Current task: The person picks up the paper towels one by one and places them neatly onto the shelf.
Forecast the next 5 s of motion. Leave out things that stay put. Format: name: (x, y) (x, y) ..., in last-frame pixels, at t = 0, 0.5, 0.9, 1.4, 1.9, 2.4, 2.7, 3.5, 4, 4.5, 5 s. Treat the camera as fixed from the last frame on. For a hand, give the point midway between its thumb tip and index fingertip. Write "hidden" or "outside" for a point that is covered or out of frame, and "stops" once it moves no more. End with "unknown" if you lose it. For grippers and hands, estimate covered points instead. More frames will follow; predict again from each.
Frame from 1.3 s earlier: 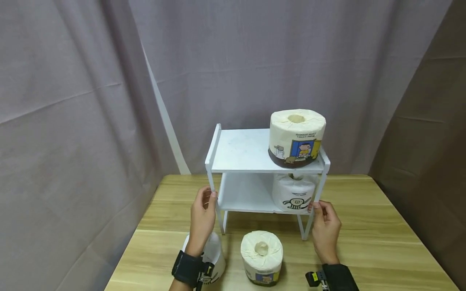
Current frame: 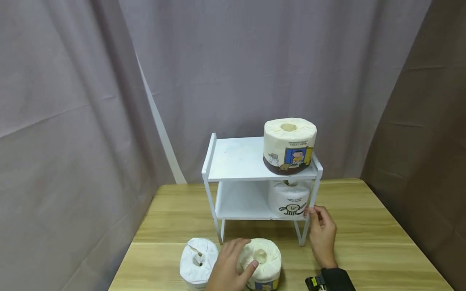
cream paper roll with colorful cartoon wrapper: (261, 264) (261, 264) (261, 263) (262, 262) (260, 262) (253, 255) (249, 248) (240, 226) (238, 216) (242, 205) (242, 203)
left hand: (262, 249) (273, 261) (277, 264) (277, 264) (274, 265) (267, 259) (263, 251) (251, 231) (247, 221) (253, 207) (253, 198)

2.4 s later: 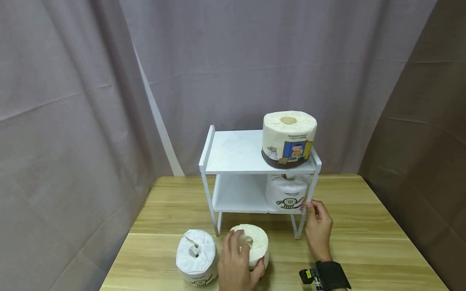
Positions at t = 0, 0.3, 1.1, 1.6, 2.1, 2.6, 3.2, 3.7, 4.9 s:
cream paper roll with colorful cartoon wrapper: (249, 248) (245, 241) (237, 220) (235, 209) (239, 199) (239, 197) stops
left hand: (263, 252) (259, 244) (247, 225) (244, 215) (250, 201) (251, 192) (255, 189) stops

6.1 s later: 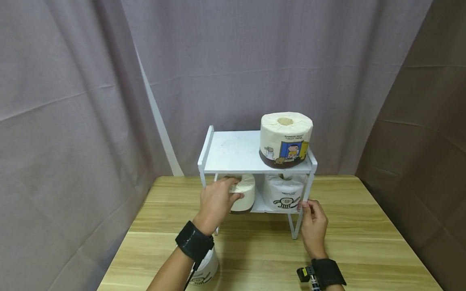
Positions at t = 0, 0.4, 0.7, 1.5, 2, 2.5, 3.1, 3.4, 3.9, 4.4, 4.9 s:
left hand: (250, 188) (253, 187) (258, 190) (257, 188) (254, 187) (252, 184) (248, 186) (249, 187) (258, 187) (258, 181) (256, 179)

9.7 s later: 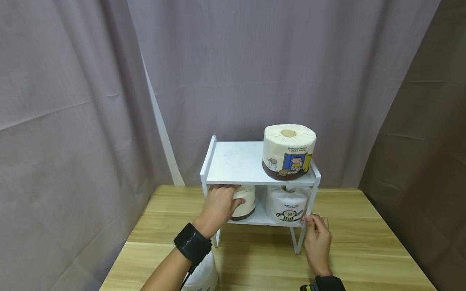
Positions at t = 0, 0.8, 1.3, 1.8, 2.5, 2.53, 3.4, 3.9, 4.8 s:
left hand: (252, 191) (258, 189) (260, 183) (260, 178) (255, 183) (254, 183) (250, 189) (251, 191) (258, 182)

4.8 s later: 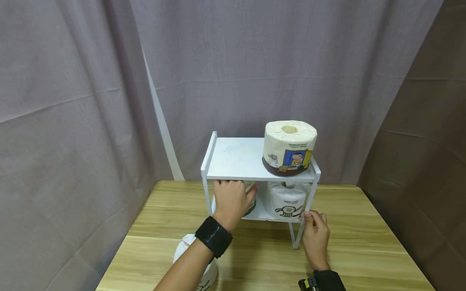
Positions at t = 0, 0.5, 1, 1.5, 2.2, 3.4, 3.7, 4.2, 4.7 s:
left hand: (258, 178) (256, 180) (254, 179) (254, 180) (250, 185) (243, 186) (244, 188) (243, 196) (238, 208)

